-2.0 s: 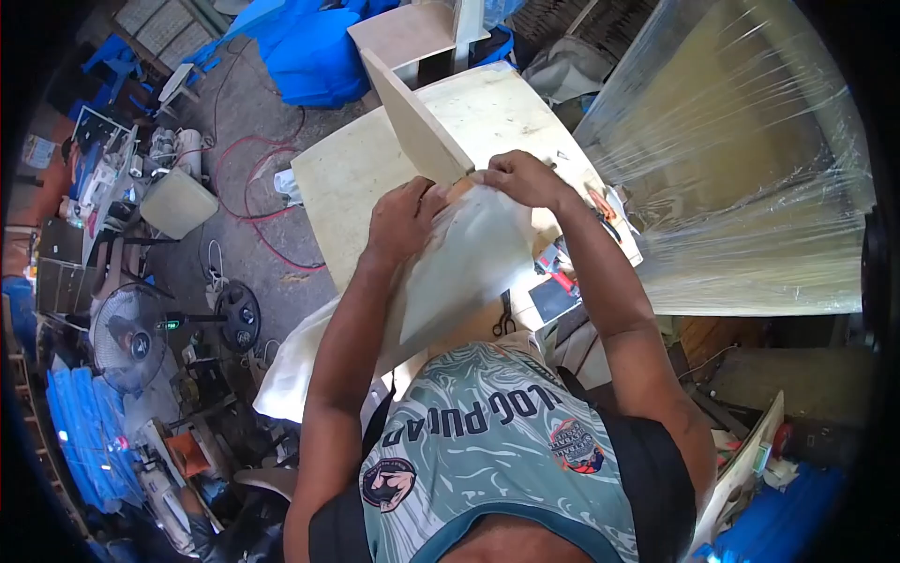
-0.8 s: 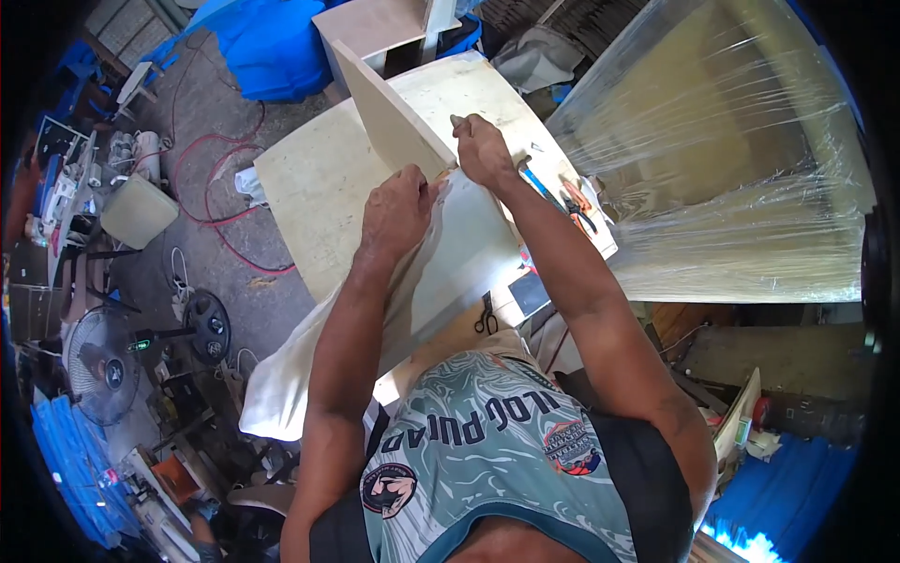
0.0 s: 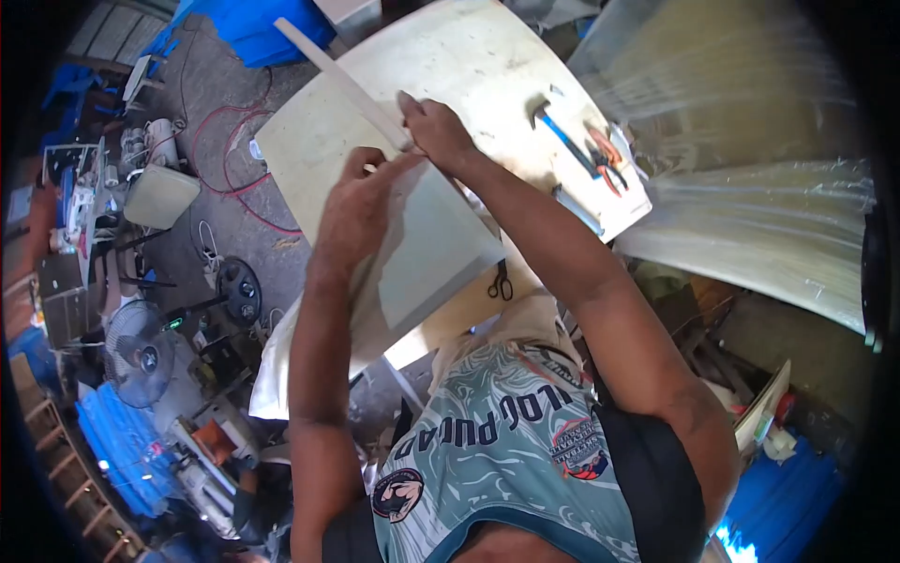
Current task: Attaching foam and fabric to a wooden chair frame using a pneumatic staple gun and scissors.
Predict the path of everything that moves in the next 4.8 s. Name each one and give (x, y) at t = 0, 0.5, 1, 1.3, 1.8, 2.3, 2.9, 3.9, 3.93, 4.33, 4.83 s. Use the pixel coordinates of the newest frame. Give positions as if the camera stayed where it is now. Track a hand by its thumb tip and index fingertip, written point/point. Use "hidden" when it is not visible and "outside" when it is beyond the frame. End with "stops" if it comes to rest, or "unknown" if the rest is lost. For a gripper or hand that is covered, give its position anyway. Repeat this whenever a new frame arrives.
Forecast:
red and grey pneumatic staple gun: (574, 210) (551, 211) (570, 192) (557, 130) (486, 131) (481, 119) (547, 116) (599, 206) (597, 209) (587, 245) (560, 251)
plywood chair frame: (380, 127) (414, 148) (396, 129) (375, 129) (367, 127) (359, 118) (364, 122) (382, 120) (380, 120) (377, 117) (383, 126)
white upholstery fabric: (415, 260) (410, 253) (399, 269) (394, 276) (403, 277) (405, 273) (399, 278) (412, 278) (411, 279) (416, 275) (422, 281)
left hand: (383, 186)/(415, 157) (365, 177)/(390, 158) (381, 182)/(413, 152) (390, 176)/(415, 151) (398, 164)/(422, 145) (397, 160)/(389, 152) (394, 163)/(380, 158) (502, 192)/(450, 186) (501, 197)/(456, 187) (490, 197)/(478, 184) (489, 186)/(476, 173)
right hand: (399, 97)/(410, 123) (539, 245)/(554, 226) (570, 208)/(581, 205) (577, 171)/(569, 151) (518, 168)/(505, 140) (513, 152)/(501, 125) (556, 137)/(569, 135) (607, 247)/(604, 220) (607, 250)/(603, 220) (609, 270)/(584, 228) (589, 254)/(558, 219)

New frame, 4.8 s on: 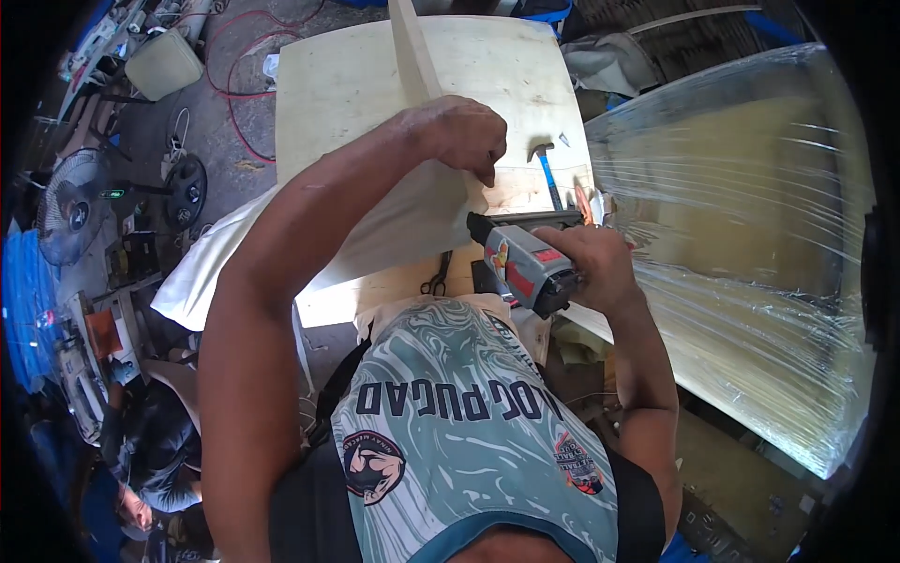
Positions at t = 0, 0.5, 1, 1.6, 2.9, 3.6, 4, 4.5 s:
red and grey pneumatic staple gun: (526, 262) (536, 228) (529, 174) (552, 243) hidden (413, 288) (413, 288) hidden
plywood chair frame: (422, 84) (418, 82) (421, 76) (433, 101) (413, 96) (301, 125) (250, 151) (239, 156)
white upholstery fabric: (382, 239) (393, 240) (397, 232) (371, 265) (329, 244) (268, 251) (240, 281) (227, 268)
left hand: (485, 181)/(477, 166) (497, 176)/(486, 158) (499, 156)/(496, 141) (465, 228)/(469, 161) (228, 237)/(214, 223) (184, 258)/(178, 261) (180, 323)/(182, 311) (155, 262)/(167, 266)
right hand: (548, 278)/(537, 233) (555, 255)/(547, 210) (544, 214)/(536, 180) (538, 245)/(544, 251) (450, 233)/(446, 223) (446, 180)/(456, 162) (286, 223)/(262, 186) (228, 247)/(217, 219)

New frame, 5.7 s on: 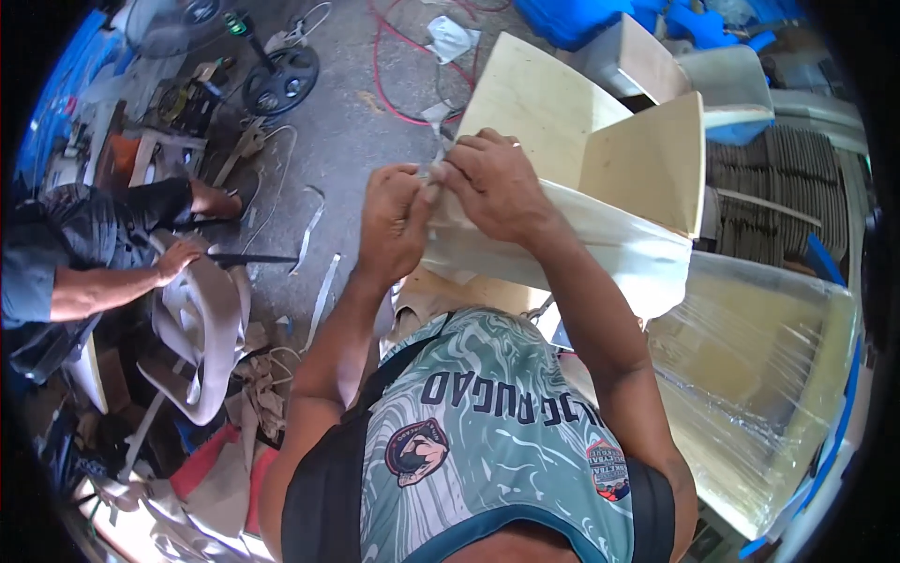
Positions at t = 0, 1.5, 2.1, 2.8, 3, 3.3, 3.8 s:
white upholstery fabric: (584, 246) (567, 249) (597, 248) (535, 246) (535, 245) (542, 249) (591, 246)
left hand: (430, 194)/(429, 189) (402, 214)/(390, 202) (430, 189)/(429, 187) (432, 176)/(426, 180) (438, 184)/(427, 179) (461, 208)/(453, 179) (466, 187)/(451, 182)
right hand: (444, 173)/(452, 172) (448, 197)/(453, 195) (471, 202)/(474, 191) (525, 211)/(538, 188) (531, 213)/(542, 207) (535, 204)/(544, 205) (504, 204)/(510, 183)

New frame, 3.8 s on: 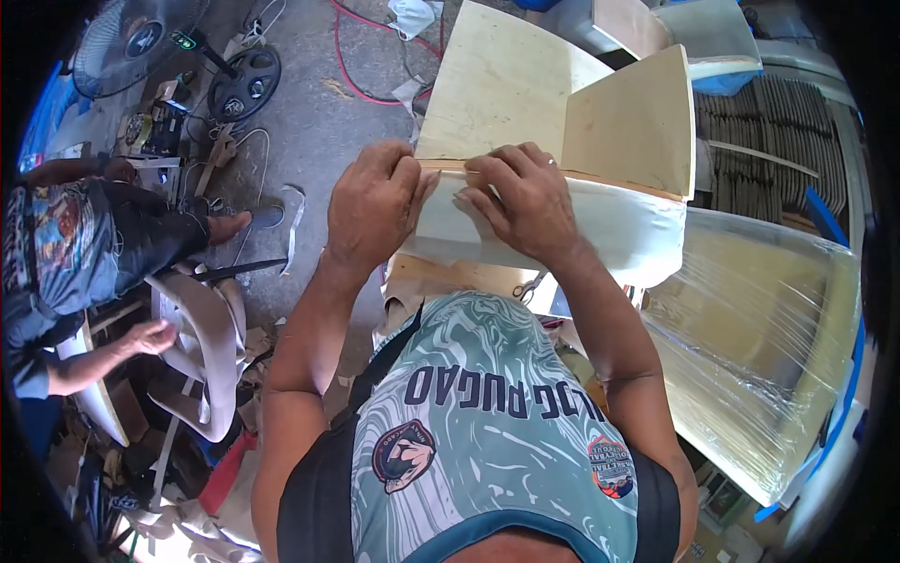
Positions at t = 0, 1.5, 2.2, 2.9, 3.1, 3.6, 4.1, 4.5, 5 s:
red and grey pneumatic staple gun: (592, 296) (592, 296) (592, 296) (596, 298) (608, 322) (589, 398) (565, 324) (546, 262) (540, 224)
plywood chair frame: (624, 151) (630, 270) (662, 258) (711, 322) (712, 334) (675, 361) (668, 290) (666, 221) (684, 196)
white upholstery fabric: (577, 228) (569, 329) (598, 300) (628, 362) (625, 378) (592, 401) (622, 353) (613, 289) (616, 270)
left hand: (432, 178)/(416, 175) (441, 226)/(422, 226) (370, 335)/(359, 319) (461, 344)/(447, 332) (464, 339)/(454, 330) (499, 338)/(478, 331) (507, 279)/(481, 279) (492, 210)/(472, 196) (350, 212)/(341, 196)
right hand: (476, 191)/(481, 167) (439, 323)/(431, 335) (520, 312)/(520, 312) (588, 304)/(591, 301) (603, 332)/(603, 334) (586, 428)/(584, 425) (566, 357)/(555, 349) (548, 294)/(542, 293) (545, 250)/(536, 250)

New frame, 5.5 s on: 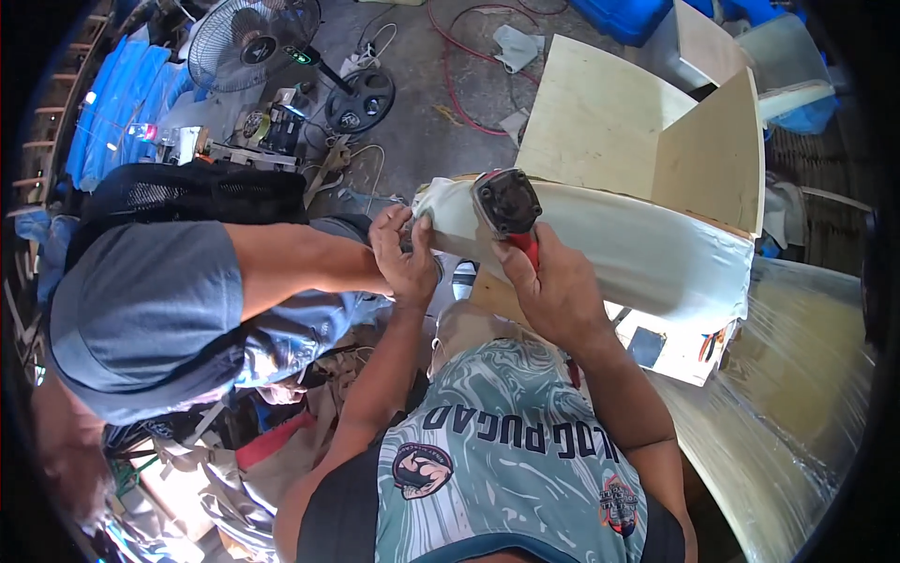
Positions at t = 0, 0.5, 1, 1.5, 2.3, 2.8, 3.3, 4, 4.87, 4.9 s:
red and grey pneumatic staple gun: (508, 214) (495, 201) (508, 207) (491, 202) (483, 208) (487, 205) (473, 207) (484, 304) (605, 334) (607, 333)
plywood chair frame: (703, 176) (638, 142) (624, 142) (615, 144) (602, 148) (605, 148) (602, 150) (666, 175) (720, 208) (722, 207)
white upholstery fabric: (605, 251) (570, 222) (584, 227) (587, 227) (577, 230) (582, 230) (572, 224) (581, 243) (627, 262) (629, 263)
left hand: (429, 219)/(409, 208) (436, 192)/(424, 169) (438, 180)/(431, 178) (443, 174)/(433, 156) (430, 211)/(411, 193) (432, 197)/(423, 184) (422, 188)/(418, 173) (458, 213)/(448, 187) (604, 215)/(601, 198) (603, 213)/(599, 197)
right hand: (504, 247)/(522, 240) (482, 229)/(503, 227) (490, 238)/(505, 244) (467, 226)/(489, 242) (457, 229)/(484, 256) (463, 236)/(484, 254) (455, 233)/(477, 263) (485, 339)/(504, 308) (591, 363)/(603, 346) (593, 362)/(604, 345)

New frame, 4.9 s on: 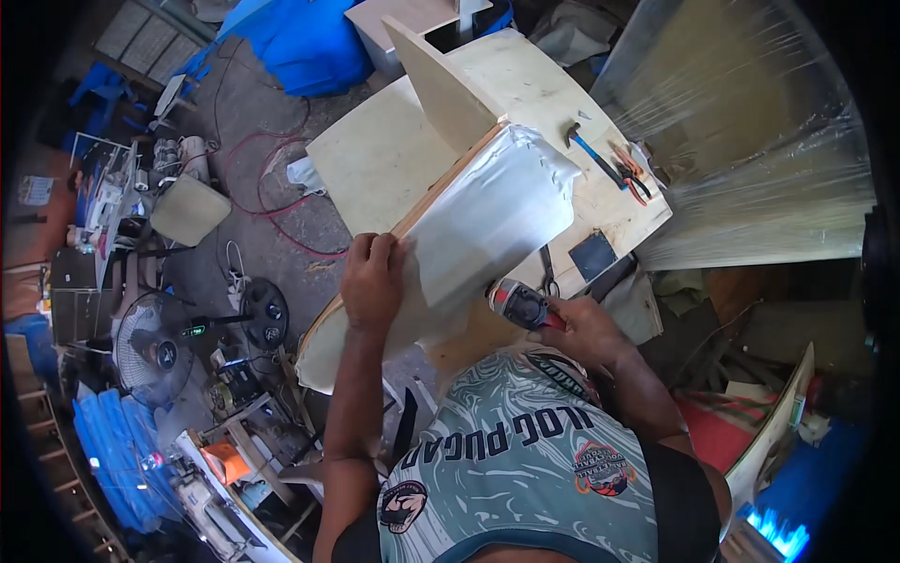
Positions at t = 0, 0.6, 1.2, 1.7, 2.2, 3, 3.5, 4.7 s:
red and grey pneumatic staple gun: (522, 305) (523, 298) (533, 131) (518, 138) (512, 125) (463, 177) (481, 180) (426, 229)
plywood chair frame: (461, 117) (456, 114) (448, 111) (441, 111) (431, 122) (421, 140) (407, 153) (396, 153)
white upholstery fabric: (450, 253) (466, 245) (476, 254) (419, 285) (440, 262) (443, 284) (407, 290) (413, 289)
left hand: (403, 244)/(389, 239) (471, 168)/(455, 171) (474, 158)/(461, 162) (479, 167)/(459, 171) (421, 206)/(408, 210) (420, 203)/(401, 190) (369, 285)/(361, 280) (376, 260)/(357, 245)
right hand: (534, 338)/(537, 313) (540, 330)/(546, 307) (539, 141)/(562, 159) (515, 151)/(537, 150) (514, 132)/(542, 150) (464, 187)/(502, 199) (480, 189)/(507, 202) (427, 237)/(461, 245)

